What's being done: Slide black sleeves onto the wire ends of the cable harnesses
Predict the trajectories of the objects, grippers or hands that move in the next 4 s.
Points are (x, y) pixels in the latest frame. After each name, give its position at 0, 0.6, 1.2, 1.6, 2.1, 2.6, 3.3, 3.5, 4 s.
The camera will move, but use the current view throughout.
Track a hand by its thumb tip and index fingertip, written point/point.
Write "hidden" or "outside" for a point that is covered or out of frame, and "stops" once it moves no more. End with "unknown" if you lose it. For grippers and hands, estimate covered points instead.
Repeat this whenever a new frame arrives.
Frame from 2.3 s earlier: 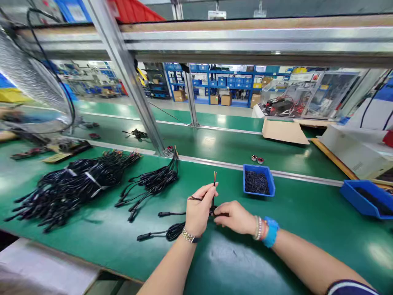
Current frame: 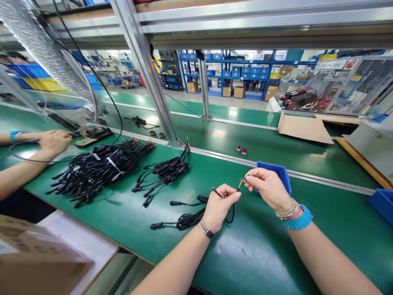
black cable harness: (189, 220) (189, 220) (190, 219) (189, 220) (193, 219) (194, 219) (180, 200) (212, 136) hidden
black cable harness: hidden hidden hidden hidden hidden hidden hidden (169, 167) (193, 187)
left hand: (242, 194)/(237, 196) (240, 191)/(237, 195) (241, 191)/(239, 195) (240, 191)/(238, 196) (243, 193)/(243, 198) (243, 193)/(243, 199) (209, 161)/(202, 148) (173, 168)/(172, 162) (186, 189)/(190, 187)
right hand: (247, 178)/(246, 179) (242, 186)/(242, 189) (247, 179)/(245, 179) (243, 184)/(243, 186) (251, 176)/(250, 169) (248, 188)/(243, 176) (212, 149)/(216, 155) (229, 104)/(231, 107) unknown

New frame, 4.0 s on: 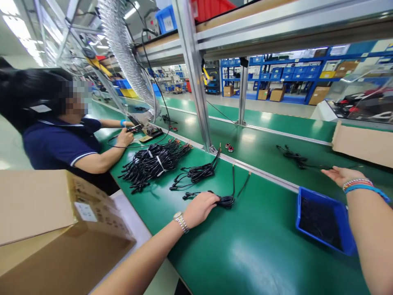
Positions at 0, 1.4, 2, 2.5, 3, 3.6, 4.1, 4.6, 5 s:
black cable harness: (221, 201) (220, 211) (213, 229) (214, 231) (215, 234) stops
left hand: (214, 202)/(218, 200) (267, 214)/(269, 213) (276, 222)/(274, 219) (277, 225)/(274, 222) stops

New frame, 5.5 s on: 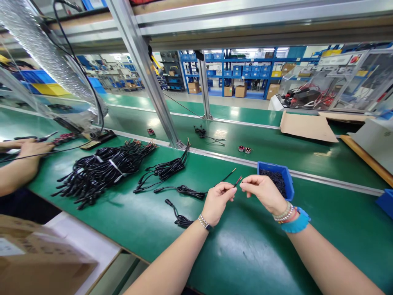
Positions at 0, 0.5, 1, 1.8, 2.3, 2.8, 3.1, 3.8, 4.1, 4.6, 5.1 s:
black cable harness: (186, 213) (186, 213) (186, 213) (187, 212) (187, 213) (194, 207) (188, 204) (189, 212) stops
left hand: (237, 190)/(236, 191) (239, 191)/(238, 194) (238, 191)/(238, 194) (239, 190)/(240, 197) (237, 189)/(239, 195) (235, 178)/(233, 176) (233, 176)/(232, 176) (238, 191)/(237, 194) (238, 192)/(238, 196) (236, 190)/(236, 192) (236, 189)/(235, 192)
right hand: (241, 184)/(242, 187) (246, 177)/(247, 180) (245, 182)/(245, 185) (248, 175)/(246, 176) (240, 188)/(237, 189) (256, 171)/(255, 174) (264, 170)/(265, 174) (250, 178)/(248, 179) (248, 180)/(246, 182) (267, 175)/(266, 179) (269, 182)/(267, 182)

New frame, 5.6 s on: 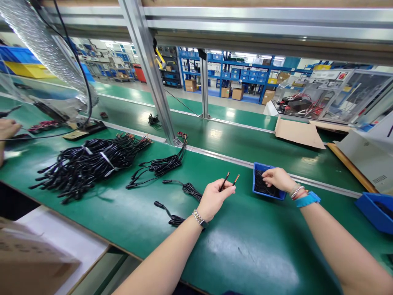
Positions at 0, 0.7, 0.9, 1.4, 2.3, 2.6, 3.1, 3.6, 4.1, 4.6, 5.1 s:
black cable harness: (186, 206) (189, 202) (190, 200) (193, 197) (190, 197) (191, 198) (193, 198) (156, 204) (207, 118) (233, 138) (242, 144)
black cable harness: hidden hidden hidden hidden hidden hidden hidden hidden (168, 161) (182, 200) (171, 206)
left hand: (236, 188)/(234, 190) (236, 188)/(230, 191) (236, 188)/(230, 190) (237, 190)/(230, 192) (235, 187)/(231, 190) (235, 188)/(231, 191) (236, 188)/(233, 190) (223, 170)/(229, 169) (169, 161)/(168, 154) (184, 210)/(188, 193) (201, 210)/(200, 214)
right hand: (264, 179)/(262, 179) (244, 176)/(241, 175) (244, 176)/(240, 175) (243, 176)/(239, 174) (244, 177)/(242, 176) (246, 173)/(245, 173) (240, 179)/(239, 173) (217, 181)/(216, 188) (237, 102)/(238, 105) (262, 138)/(261, 140) (271, 178)/(271, 180)

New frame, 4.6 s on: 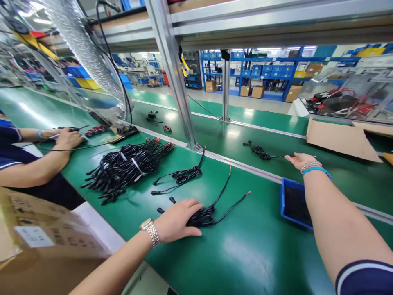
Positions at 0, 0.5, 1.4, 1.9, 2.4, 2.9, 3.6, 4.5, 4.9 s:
black cable harness: (260, 152) (183, 134) stops
black cable harness: (201, 216) (191, 223) (198, 238) (200, 237) (203, 237) stops
left hand: (203, 229)/(207, 209) (221, 231)/(220, 234) (268, 227)/(266, 227) (265, 212)/(264, 216) (264, 210)/(267, 213) (265, 212)/(269, 215) (266, 213)/(269, 215) (268, 215)/(264, 218) (264, 213)/(263, 215)
right hand: (292, 148)/(290, 149) (306, 201)/(306, 204) (303, 200)/(301, 203) (264, 205)/(261, 207) (272, 203)/(270, 205) (279, 200)/(277, 200) (280, 201)/(276, 201) (279, 202)/(274, 203) (270, 208)/(269, 214)

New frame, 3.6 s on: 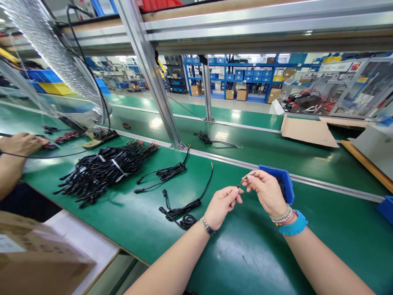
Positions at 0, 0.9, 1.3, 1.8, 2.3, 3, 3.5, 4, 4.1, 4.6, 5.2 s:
left hand: (239, 189)/(243, 193) (241, 191)/(239, 195) (238, 189)/(238, 193) (234, 186)/(238, 188) (238, 189)/(242, 197) (235, 186)/(239, 194) (233, 184)/(236, 189) (240, 195)/(239, 193) (241, 197)/(240, 197) (242, 200)/(242, 203) (240, 196)/(242, 197)
right hand: (248, 177)/(247, 178) (248, 178)/(245, 180) (241, 185)/(242, 190) (237, 189)/(235, 194) (248, 178)/(245, 174) (238, 180)/(235, 169) (208, 162)/(209, 162) (238, 191)/(240, 195) (241, 192)/(240, 194) (245, 193)/(247, 200) (280, 188)/(280, 189)

